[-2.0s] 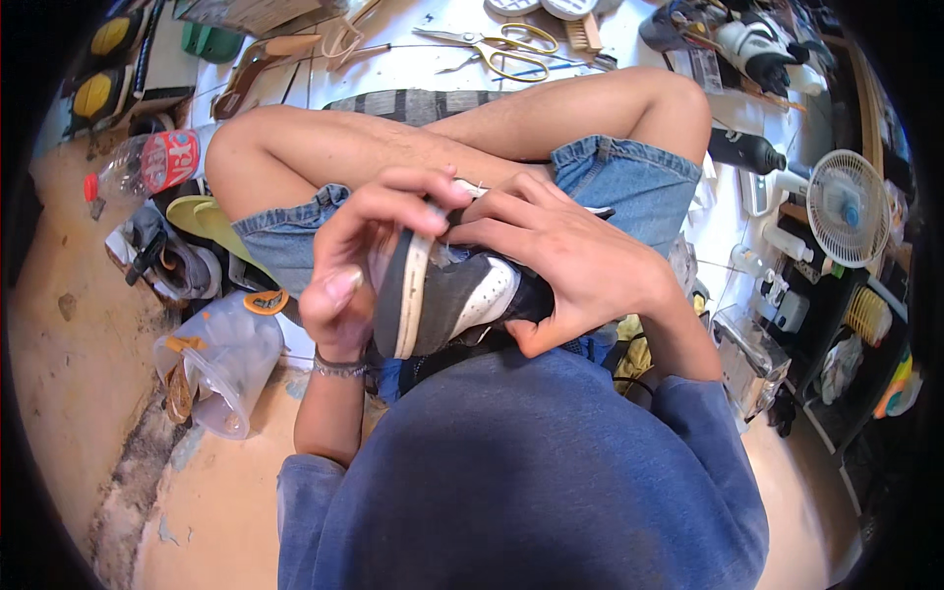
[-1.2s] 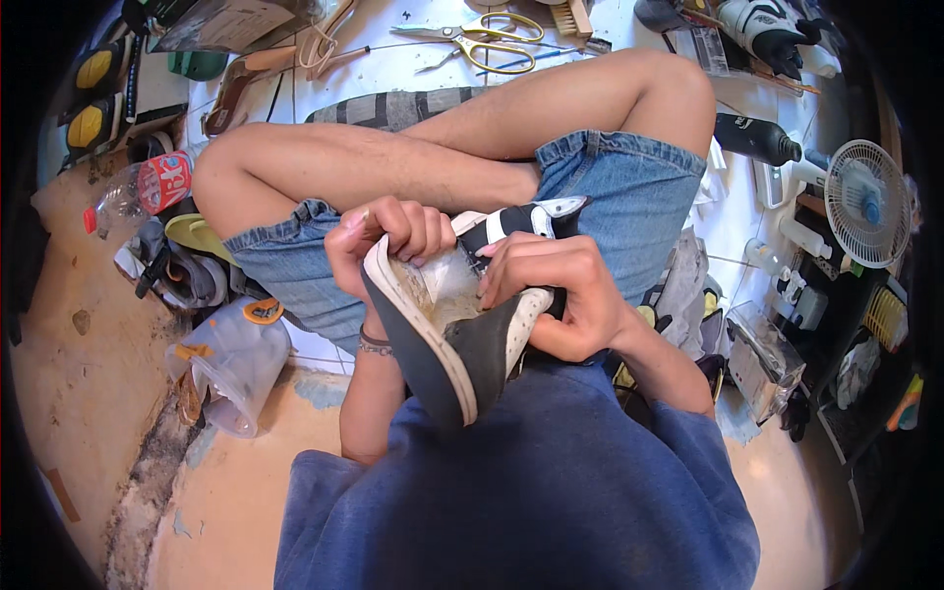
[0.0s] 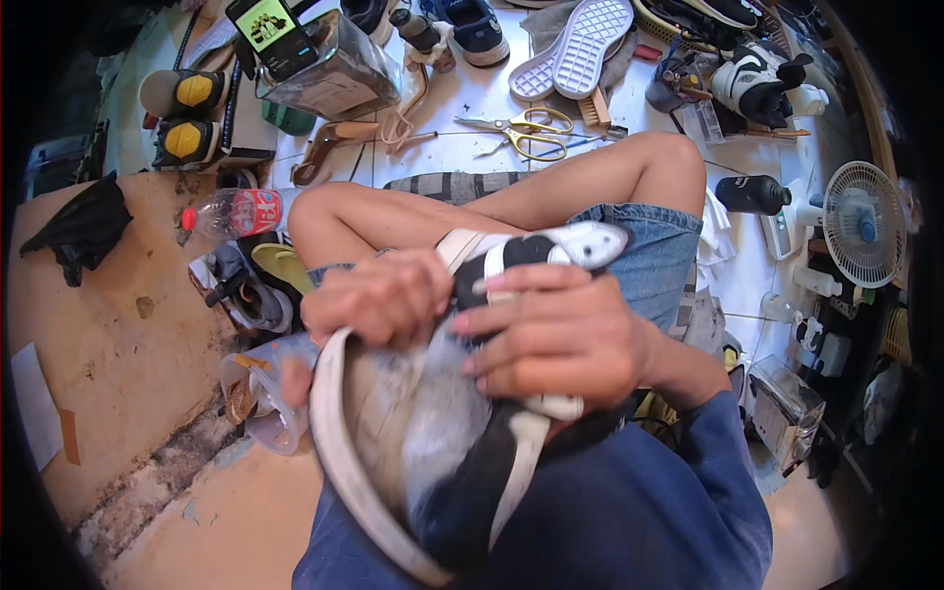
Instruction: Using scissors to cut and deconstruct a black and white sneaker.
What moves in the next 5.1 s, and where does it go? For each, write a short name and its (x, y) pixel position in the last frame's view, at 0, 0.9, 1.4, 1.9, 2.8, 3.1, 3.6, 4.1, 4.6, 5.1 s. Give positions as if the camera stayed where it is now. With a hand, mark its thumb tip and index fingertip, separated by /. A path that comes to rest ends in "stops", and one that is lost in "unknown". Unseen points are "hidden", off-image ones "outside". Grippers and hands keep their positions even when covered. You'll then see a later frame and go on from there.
black and white sneaker: (450, 383) (407, 376) (492, 396) (376, 380) (332, 369) (316, 344) (332, 353) (340, 362) (373, 344) (368, 348)
left hand: (305, 366)/(384, 347) (296, 330)/(381, 328) (378, 437)/(420, 356) (311, 379)/(356, 311) (262, 351)/(291, 353) (241, 327)/(265, 333) (259, 333)/(278, 340) (271, 345)/(291, 346) (292, 359)/(306, 351) (300, 364)/(314, 350)
right hand: (511, 423)/(500, 381) (459, 402)/(459, 349) (510, 404)/(494, 349) (420, 403)/(391, 367) (352, 394)/(334, 357) (335, 386)/(334, 349) (362, 393)/(367, 355) (386, 421)/(355, 364) (541, 146)/(544, 120) (547, 138)/(548, 115)

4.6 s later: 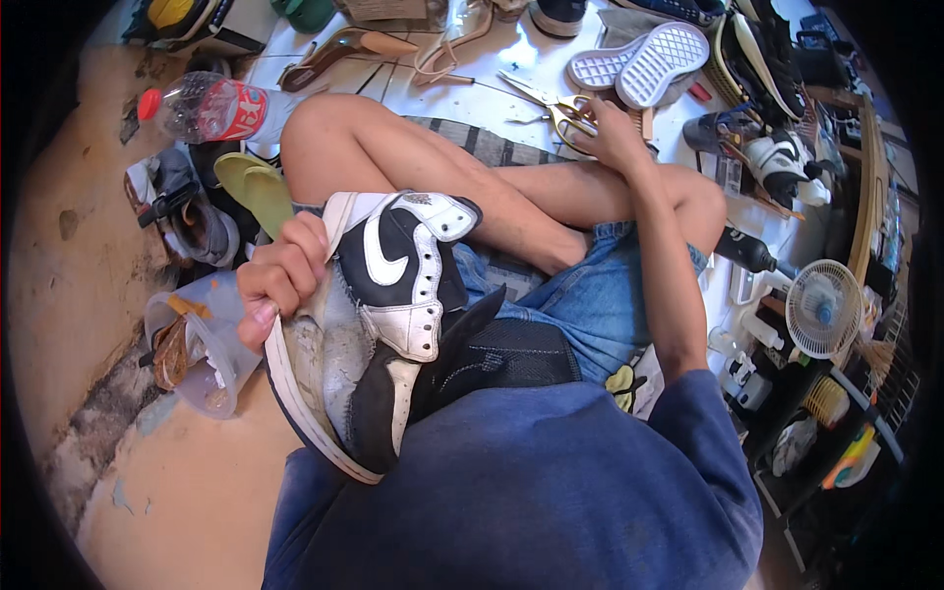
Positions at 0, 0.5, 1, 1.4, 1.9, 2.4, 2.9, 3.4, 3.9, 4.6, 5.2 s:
black and white sneaker: (376, 317) (369, 321) (344, 320) (347, 336) (353, 332) (348, 334) (359, 336) (349, 333) (320, 316) (336, 322) (327, 326)
gold-handled scissors: (559, 109) (552, 105) (531, 165) (438, 193) (448, 184) (416, 189) (410, 194) (393, 191) (369, 195) (375, 213) (555, 104)
left hand: (268, 328)/(281, 314) (277, 335)/(291, 313) (252, 323)/(273, 306) (269, 328)/(289, 306) (280, 327)/(297, 305) (275, 332)/(294, 310) (291, 341)/(306, 311) (265, 339)/(283, 327) (227, 318)/(249, 322) (256, 330)/(275, 333) (243, 318)/(259, 315)
right hand: (573, 131)/(583, 108) (571, 123)/(581, 102) (559, 228)/(565, 127) (475, 254)/(480, 154) (487, 232)/(489, 140) (460, 188)/(451, 139) (447, 190)/(449, 131) (432, 211)/(427, 152) (406, 179)/(403, 147) (427, 235)/(408, 193) (556, 137)/(568, 108)

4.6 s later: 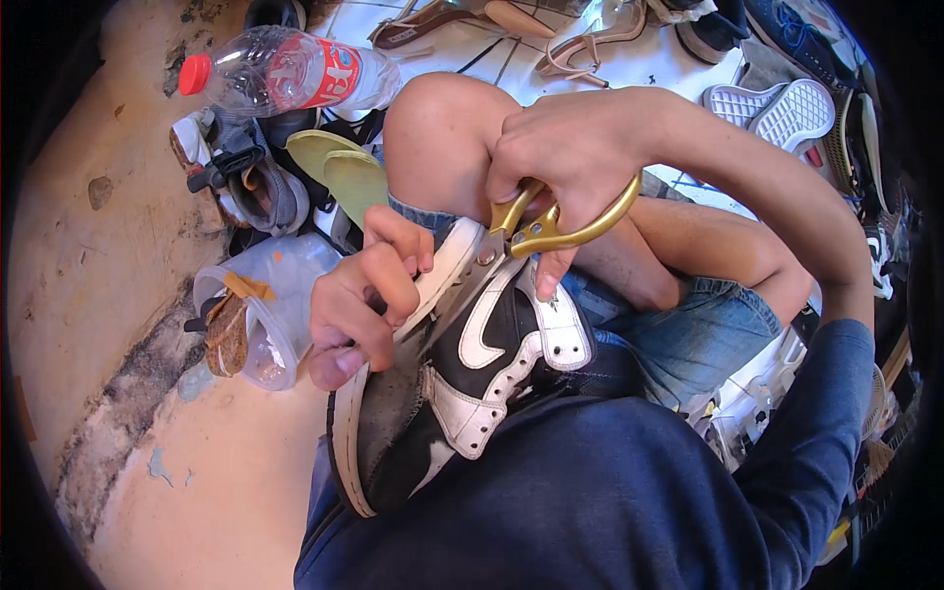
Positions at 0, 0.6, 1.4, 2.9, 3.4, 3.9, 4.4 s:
black and white sneaker: (450, 369) (431, 359) (408, 362) (459, 374) (445, 370) (462, 369) (440, 388)
gold-handled scissors: (501, 240) (697, 146) (668, 153) stops
left hand: (358, 373)/(374, 365) (334, 339)/(350, 332) (292, 313)/(337, 313) (351, 372)/(419, 319) (326, 355)/(388, 330) (317, 342)/(395, 332) (326, 371)/(390, 349)
right hand: (558, 285)/(538, 221) (689, 182)/(704, 150) (463, 388)/(406, 363) (520, 354)/(457, 328) (507, 353)/(491, 340) (531, 351)/(523, 338) (514, 383)/(467, 363)

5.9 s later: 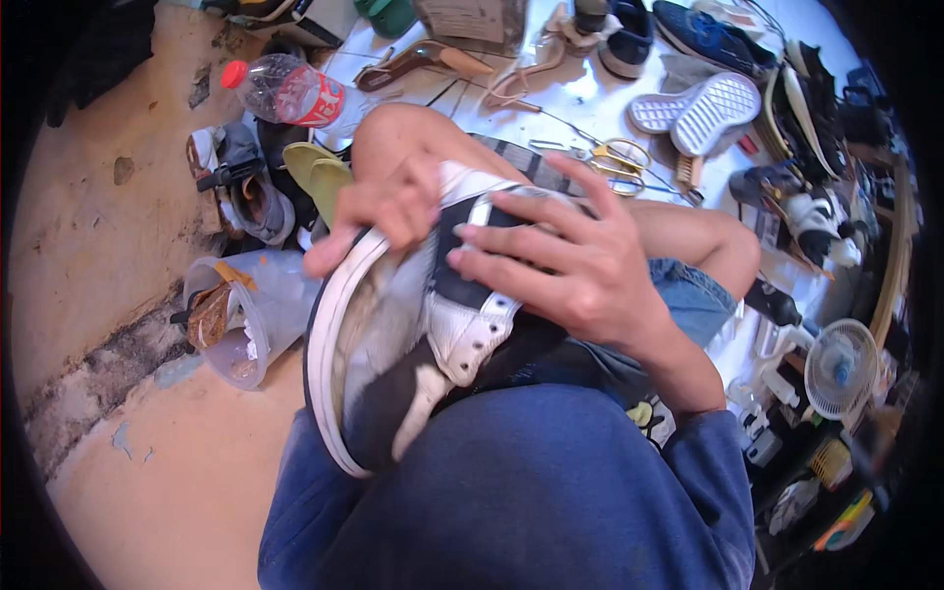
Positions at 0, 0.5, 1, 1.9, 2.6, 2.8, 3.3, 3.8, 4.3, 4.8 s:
black and white sneaker: (420, 310) (576, 289) (573, 266) (584, 274) (584, 277) (584, 276) (585, 273) (580, 275) stops
gold-handled scissors: (599, 161) (599, 161) (599, 161) (600, 140) (694, 289) (693, 284) (686, 263) (683, 263) (693, 268) (681, 269)
left hand: (332, 256)/(396, 251) (566, 349)/(587, 296) (564, 335)/(555, 275) (575, 299)/(599, 257) (570, 323)/(593, 269) (568, 324)/(593, 269) (566, 328)/(594, 267) (567, 336)/(595, 269) (565, 335)/(597, 268) (565, 343)/(597, 275)
right hand: (515, 287)/(465, 258) (592, 324)/(595, 290) (585, 314)/(586, 281) (615, 155)/(626, 133) (684, 337)/(732, 323) (680, 327)/(732, 322) (678, 311)/(732, 285) (672, 313)/(742, 287) (683, 303)/(740, 296) (668, 316)/(721, 305)

